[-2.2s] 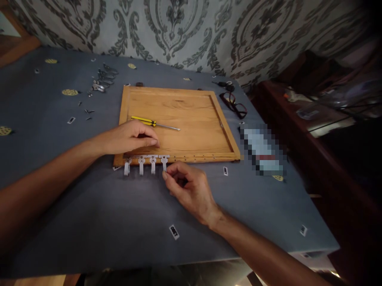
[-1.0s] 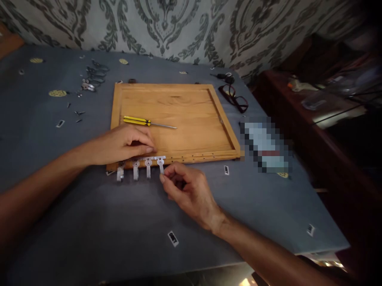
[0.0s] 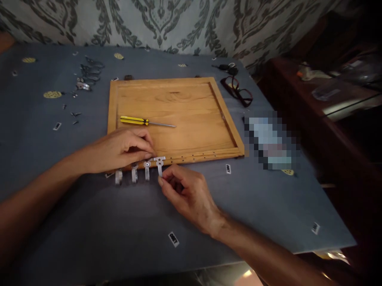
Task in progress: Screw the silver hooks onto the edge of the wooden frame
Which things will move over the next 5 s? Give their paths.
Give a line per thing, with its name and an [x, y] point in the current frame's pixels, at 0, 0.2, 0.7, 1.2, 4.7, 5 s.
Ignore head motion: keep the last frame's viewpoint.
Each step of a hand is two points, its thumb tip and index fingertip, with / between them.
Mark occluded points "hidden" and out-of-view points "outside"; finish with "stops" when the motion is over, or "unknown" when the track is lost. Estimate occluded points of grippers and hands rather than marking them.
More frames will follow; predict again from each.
silver metal hook: [160, 166] [160, 166] [160, 165] [160, 165] [212, 169] [212, 169]
silver metal hook: [84, 86] [84, 86] [84, 86] [84, 86] [78, 92] [123, 147]
left hand: [154, 154]/[154, 160] [155, 154]/[154, 160] [155, 153]/[154, 161] [153, 148]/[154, 155] [79, 97]/[77, 87] [111, 151]/[116, 154]
right hand: [160, 178]/[163, 188] [159, 178]/[163, 188] [161, 178]/[163, 187] [160, 178]/[163, 188] [167, 189]/[164, 192] [130, 180]/[126, 170]

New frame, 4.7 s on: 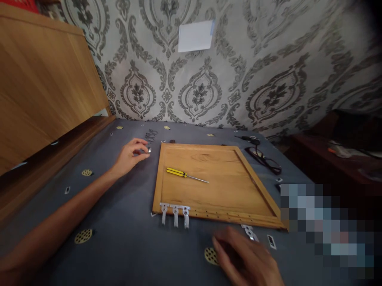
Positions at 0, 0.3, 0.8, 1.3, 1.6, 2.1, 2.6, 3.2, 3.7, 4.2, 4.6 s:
silver metal hook: [148, 150] [177, 197] [188, 216] [126, 178] [124, 177] [139, 205] [207, 275] [207, 224] [204, 220] stops
left hand: [150, 155]/[149, 148] [172, 196]/[172, 199] [175, 220]/[182, 220] [126, 178]/[130, 163] [126, 181]/[129, 166] [145, 203]/[152, 185] [191, 258]/[200, 246] [180, 196]/[181, 195] [185, 203]/[184, 209] [185, 203]/[182, 210] [189, 204]/[189, 209]
right hand: [212, 240]/[207, 244] [183, 222]/[177, 213] [182, 220]/[177, 216] [137, 185]/[136, 191] [137, 184]/[135, 188] [152, 212]/[150, 215] outside [203, 236]/[202, 246] [201, 231]/[199, 241] stops

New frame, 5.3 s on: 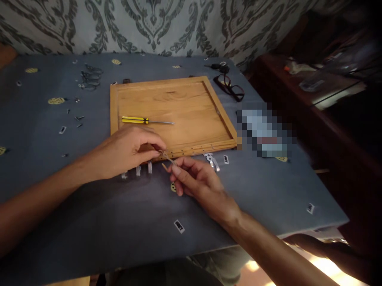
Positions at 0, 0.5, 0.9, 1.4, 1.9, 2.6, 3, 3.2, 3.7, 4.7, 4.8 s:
left hand: [159, 151]/[165, 151] [165, 148]/[163, 150] [153, 138]/[154, 142] [150, 152]/[148, 156] [151, 151]/[150, 156] [155, 152]/[156, 155] [156, 152]/[155, 157] [155, 152]/[154, 157] [152, 151]/[146, 158] stops
right hand: [169, 166]/[171, 174] [177, 172]/[173, 162] [167, 169]/[165, 177] [162, 169]/[162, 178] [161, 168]/[160, 179] [161, 168]/[161, 179] [160, 168]/[161, 179] [159, 168]/[161, 179] [158, 169]/[159, 177] stops

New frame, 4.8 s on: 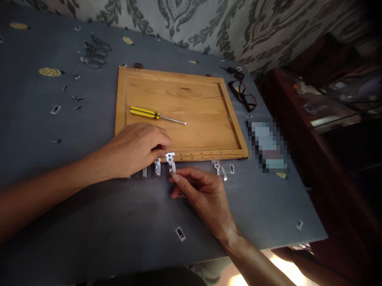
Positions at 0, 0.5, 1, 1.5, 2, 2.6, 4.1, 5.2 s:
left hand: [160, 151]/[152, 157] [161, 151]/[152, 157] [160, 150]/[153, 158] [161, 151]/[154, 158] [163, 150]/[159, 159] [162, 151]/[160, 159] [148, 151]/[148, 158] [153, 150]/[147, 157]
right hand: [171, 175]/[169, 178] [169, 174]/[168, 180] [170, 174]/[169, 180] [171, 179]/[174, 166] [172, 176]/[171, 168] [173, 176]/[171, 169] [177, 174]/[174, 172] [176, 174]/[175, 172]

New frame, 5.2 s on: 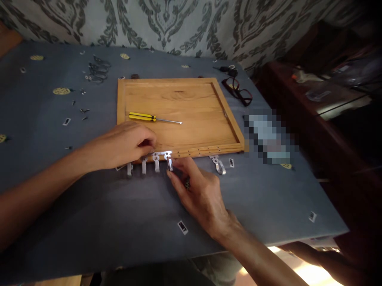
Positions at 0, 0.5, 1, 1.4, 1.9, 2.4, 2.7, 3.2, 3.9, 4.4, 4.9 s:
left hand: [151, 149]/[146, 156] [156, 149]/[156, 155] [158, 148]/[161, 153] [163, 152]/[166, 154] [162, 151]/[162, 157] [163, 152]/[161, 158] [163, 152]/[160, 158] [162, 151]/[160, 158] [156, 142]/[163, 145] [138, 144]/[144, 147] [108, 127]/[116, 127]

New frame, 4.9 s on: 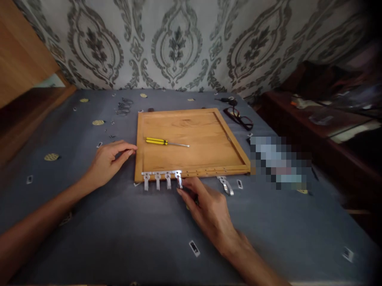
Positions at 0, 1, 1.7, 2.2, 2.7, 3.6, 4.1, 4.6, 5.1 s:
small dark screw: [113, 142] [113, 142] [113, 142] [130, 148] [157, 157] hidden hidden hidden hidden
left hand: [133, 150]/[137, 150] [115, 145]/[113, 138] [112, 151]/[106, 148] [104, 148]/[106, 151] [164, 160]/[161, 161] [176, 171]/[178, 174] [178, 171]/[179, 175] stops

